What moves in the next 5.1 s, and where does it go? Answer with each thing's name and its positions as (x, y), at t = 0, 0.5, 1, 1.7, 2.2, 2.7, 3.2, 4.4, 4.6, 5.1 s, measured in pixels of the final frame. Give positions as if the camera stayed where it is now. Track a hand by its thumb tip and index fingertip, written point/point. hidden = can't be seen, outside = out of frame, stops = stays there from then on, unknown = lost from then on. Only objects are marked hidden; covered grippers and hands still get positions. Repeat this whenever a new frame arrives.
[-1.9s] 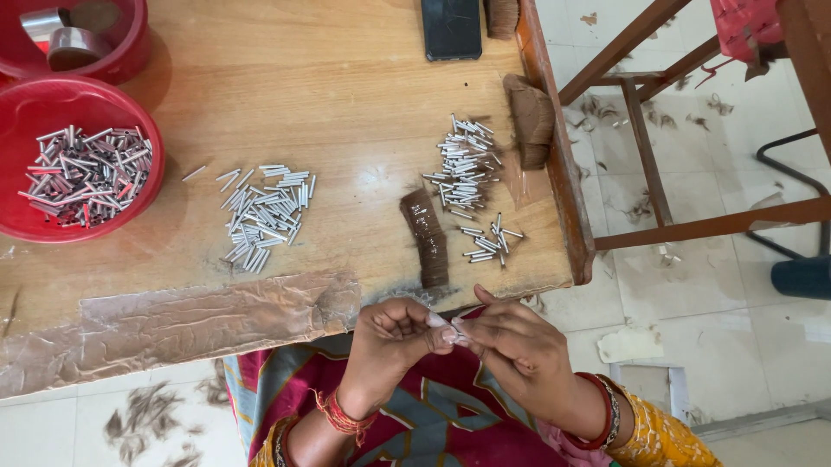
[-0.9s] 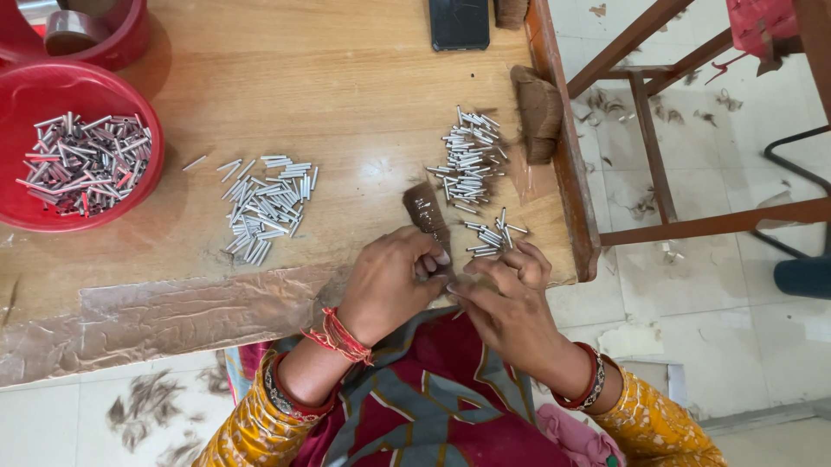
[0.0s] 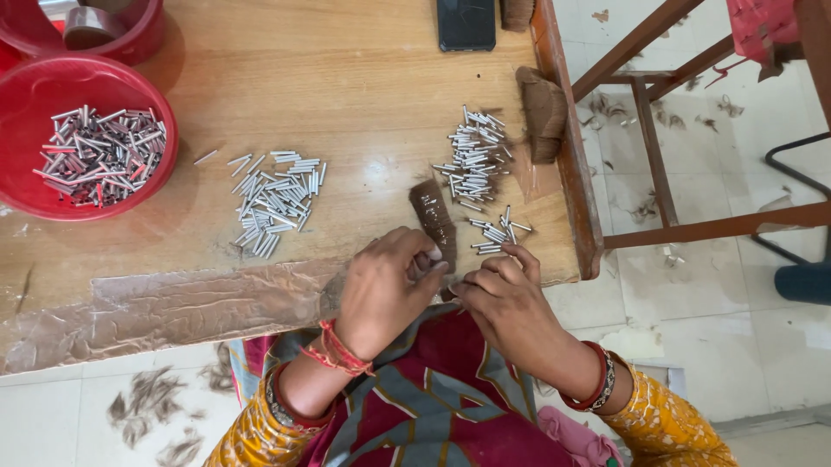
small silver metal tube: hidden hidden hidden hidden (451, 301) (472, 324) (466, 314) (470, 317) (501, 242) hidden
small tuft of brown bristles: hidden (440, 308) (466, 303) (481, 309) (478, 305) (478, 318) hidden hidden hidden hidden
left hand: (440, 269)/(429, 254) (435, 317)/(426, 300) (451, 329)/(451, 326) (302, 231)/(295, 229) (449, 309)/(458, 289) (454, 319)/(453, 302) (446, 307)/(441, 299) (453, 316)/(452, 308) (433, 269)/(431, 257) (444, 275)/(443, 265)
right hand: (469, 306)/(457, 292) (460, 322)/(458, 305) (467, 339)/(463, 309) (480, 325)/(469, 309) (490, 327)/(479, 314) (483, 334)/(482, 319) (479, 322)/(471, 305) (488, 325)/(478, 307) (510, 267)/(499, 252) (489, 295)/(461, 287)

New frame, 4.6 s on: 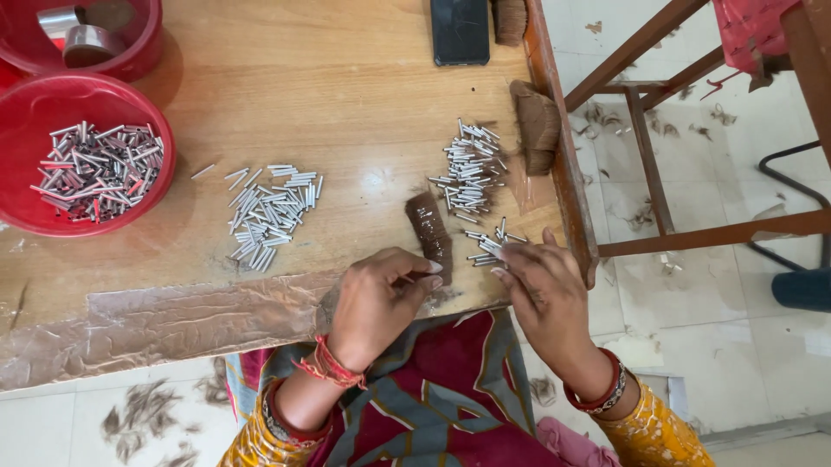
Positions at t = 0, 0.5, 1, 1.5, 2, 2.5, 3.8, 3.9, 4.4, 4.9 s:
small silver metal tube: hidden hidden hidden hidden hidden hidden hidden hidden (432, 309) (463, 325)
small tuft of brown bristles: hidden hidden hidden hidden (440, 309) (456, 318) hidden hidden (456, 298) (472, 319)
left hand: (428, 279)/(426, 267) (439, 285)/(438, 275) (437, 286)/(435, 270) (438, 281)/(434, 258) (409, 307)/(394, 294) (436, 335)/(435, 328) (291, 210)/(296, 206) (303, 219)/(305, 210) (426, 304)/(425, 286) (449, 314)/(447, 306)
right hand: (504, 277)/(493, 262) (484, 305)/(456, 297) (461, 307)/(451, 297) (464, 317)/(456, 307) (466, 330)/(452, 307) (460, 341)/(457, 326) (470, 309)/(464, 299) (462, 297)/(456, 286) (469, 306)/(467, 292) (475, 336)/(476, 324)

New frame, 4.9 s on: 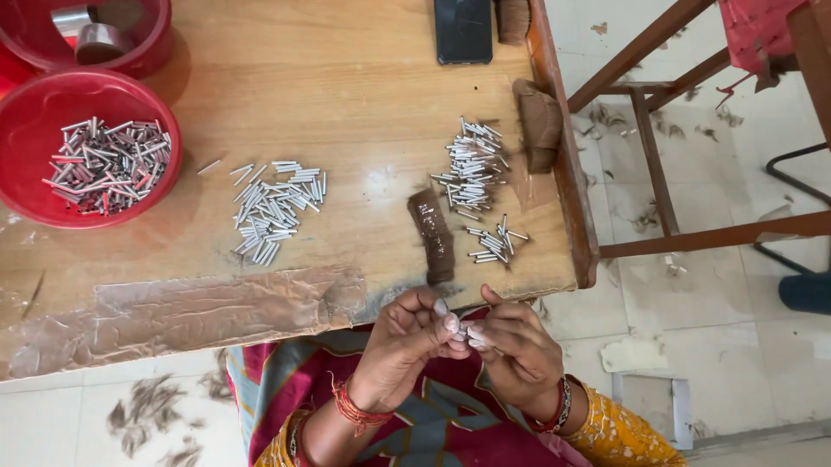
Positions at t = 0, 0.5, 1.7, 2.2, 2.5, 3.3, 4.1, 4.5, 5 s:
small silver metal tube: (461, 331) (455, 333) (462, 345) (496, 264) hidden hidden hidden (499, 279) (499, 279)
left hand: (447, 320)/(445, 312) (444, 323)/(441, 317) (445, 337)/(436, 326) (410, 298)/(412, 258) (420, 302)/(410, 251) (443, 290)/(444, 272) (422, 291)/(406, 278) (439, 332)/(428, 316) (448, 342)/(447, 343)
right hand: (473, 342)/(474, 331) (468, 339)/(463, 324) (478, 356)/(465, 335) (507, 280)/(495, 264) (488, 302)/(460, 287) (467, 310)/(459, 302) (474, 326)/(457, 309) (464, 336)/(459, 326) (464, 353)/(453, 327)

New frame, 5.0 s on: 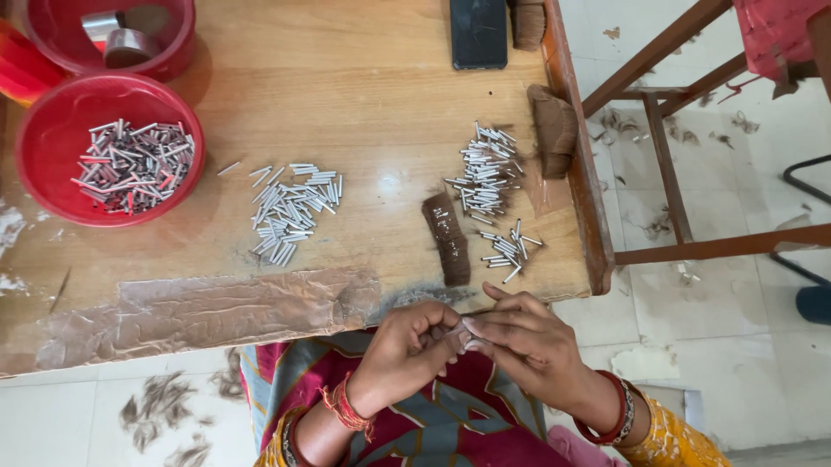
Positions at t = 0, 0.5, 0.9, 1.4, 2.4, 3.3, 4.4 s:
small tuft of brown bristles: (474, 315) (484, 321) (480, 319) (487, 331) hidden hidden hidden
left hand: (462, 335)/(461, 337) (335, 277)/(335, 277) (307, 265)/(297, 254) (463, 324)/(460, 314) (454, 318)/(450, 310) (461, 331)/(457, 321) (458, 274)/(458, 262)
right hand: (479, 347)/(469, 321) (487, 339)/(477, 321) (489, 337)/(471, 320) (495, 346)/(493, 334) (484, 332)/(479, 315) (492, 346)/(483, 326) (511, 308)/(485, 291)

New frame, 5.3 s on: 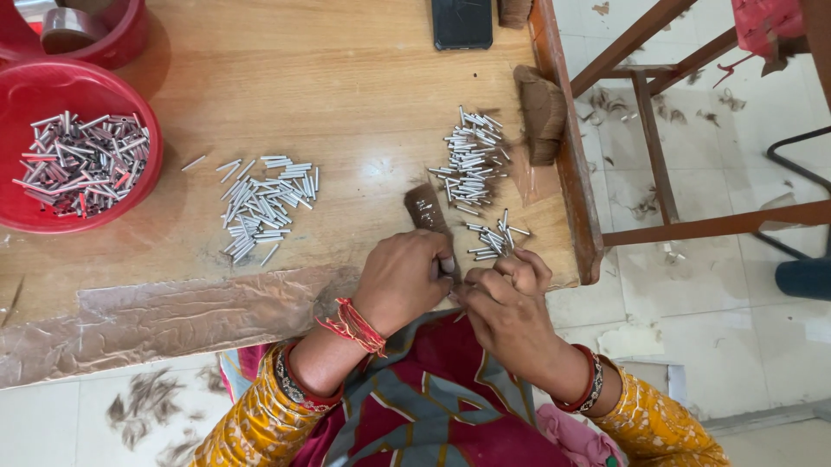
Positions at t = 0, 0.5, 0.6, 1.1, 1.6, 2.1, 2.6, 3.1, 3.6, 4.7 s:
small silver metal tube: hidden hidden hidden hidden hidden hidden (429, 309) (464, 334) (456, 324) (463, 325)
small tuft of brown bristles: hidden hidden (445, 299) (440, 314) (468, 311) (469, 316) (463, 314) (471, 327) hidden hidden
left hand: (443, 281)/(440, 263) (440, 270)/(434, 255) (434, 272)/(421, 258) (437, 323)/(426, 307) (453, 335)/(451, 335) (303, 271)/(297, 262) (426, 317)/(432, 295) (449, 324)/(445, 311) (442, 317)/(437, 306) (450, 321)/(447, 313)
right hand: (466, 300)/(458, 292) (467, 310)/(459, 296) (467, 312)/(455, 294) (462, 332)/(459, 311) (469, 344)/(459, 322) (479, 331)/(465, 313) (478, 335)/(469, 323) (474, 338)/(474, 327) (471, 331)/(465, 313) (483, 336)/(469, 320)

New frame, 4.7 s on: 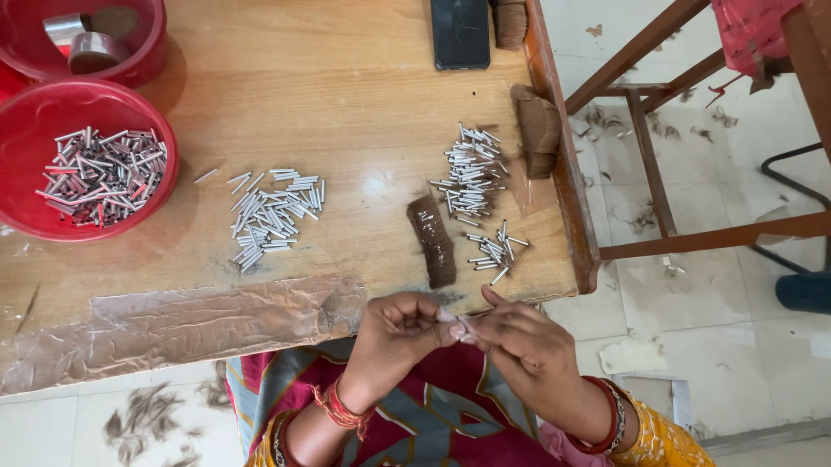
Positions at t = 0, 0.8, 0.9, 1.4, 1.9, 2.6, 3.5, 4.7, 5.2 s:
flat strip of brown bristles: (432, 241) (440, 254) (441, 253) (444, 257) (436, 247) stops
small tuft of brown bristles: hidden hidden hidden hidden (440, 304) (465, 316) (468, 325) (465, 338) (447, 321)
left hand: (452, 327)/(449, 319) (437, 277)/(438, 226) (442, 284)/(442, 219) (446, 296)/(447, 219) (436, 280)/(420, 225) (435, 336)/(437, 330) (263, 253)/(265, 254) (442, 333)/(443, 325) (438, 333)/(434, 322)
right hand: (485, 342)/(471, 326) (485, 306)/(456, 294) (470, 315)/(458, 301) (466, 315)/(458, 309) (462, 316)/(451, 303) (464, 338)/(459, 331) (471, 340)/(462, 324) (467, 352)/(463, 336) (465, 341)/(456, 318)

